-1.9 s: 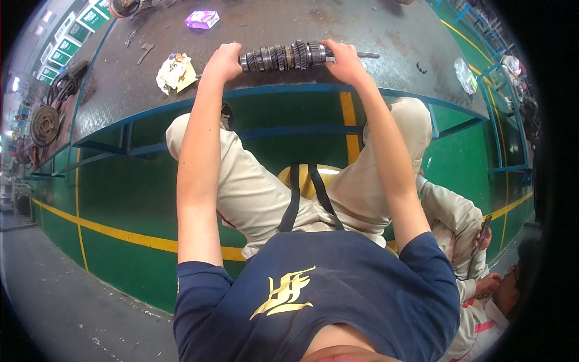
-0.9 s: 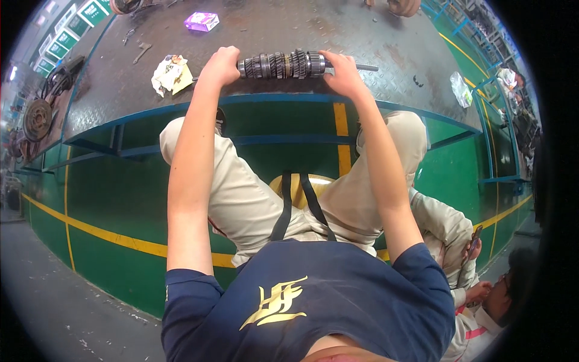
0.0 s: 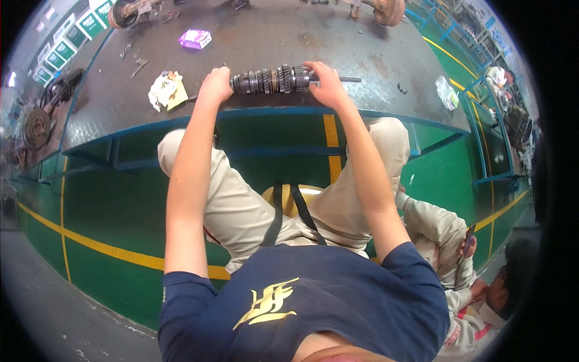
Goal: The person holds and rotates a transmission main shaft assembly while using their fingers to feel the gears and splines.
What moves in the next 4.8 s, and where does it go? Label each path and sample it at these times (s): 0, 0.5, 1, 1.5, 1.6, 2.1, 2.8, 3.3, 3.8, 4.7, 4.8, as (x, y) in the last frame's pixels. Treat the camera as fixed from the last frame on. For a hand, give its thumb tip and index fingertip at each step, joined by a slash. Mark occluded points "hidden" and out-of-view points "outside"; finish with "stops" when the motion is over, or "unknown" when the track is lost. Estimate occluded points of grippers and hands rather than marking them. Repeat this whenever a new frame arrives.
right hand: (314, 82)/(306, 62) (313, 76)/(306, 59) (332, 79)/(324, 61) (335, 88)/(334, 78) (332, 87)/(331, 79) (312, 84)/(310, 77) (311, 84)/(307, 72) (310, 89)/(303, 64) (309, 94)/(307, 67) stops

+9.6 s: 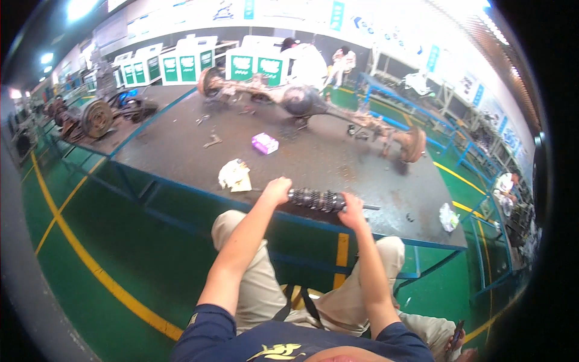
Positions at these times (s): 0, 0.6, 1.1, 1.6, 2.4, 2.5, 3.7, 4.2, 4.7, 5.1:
left hand: (285, 193)/(285, 190) (280, 197)/(282, 194) (278, 205)/(278, 191) (285, 203)/(292, 187) (297, 205)/(302, 184) (298, 206)/(304, 184) (283, 204)/(290, 185) (281, 201)/(287, 188) stops
right hand: (342, 212)/(342, 194) (339, 212)/(341, 194) (339, 212)/(340, 195) (347, 213)/(348, 196) (353, 210)/(353, 202) (345, 212)/(347, 200) (342, 208)/(343, 195) (336, 211)/(337, 192) stops

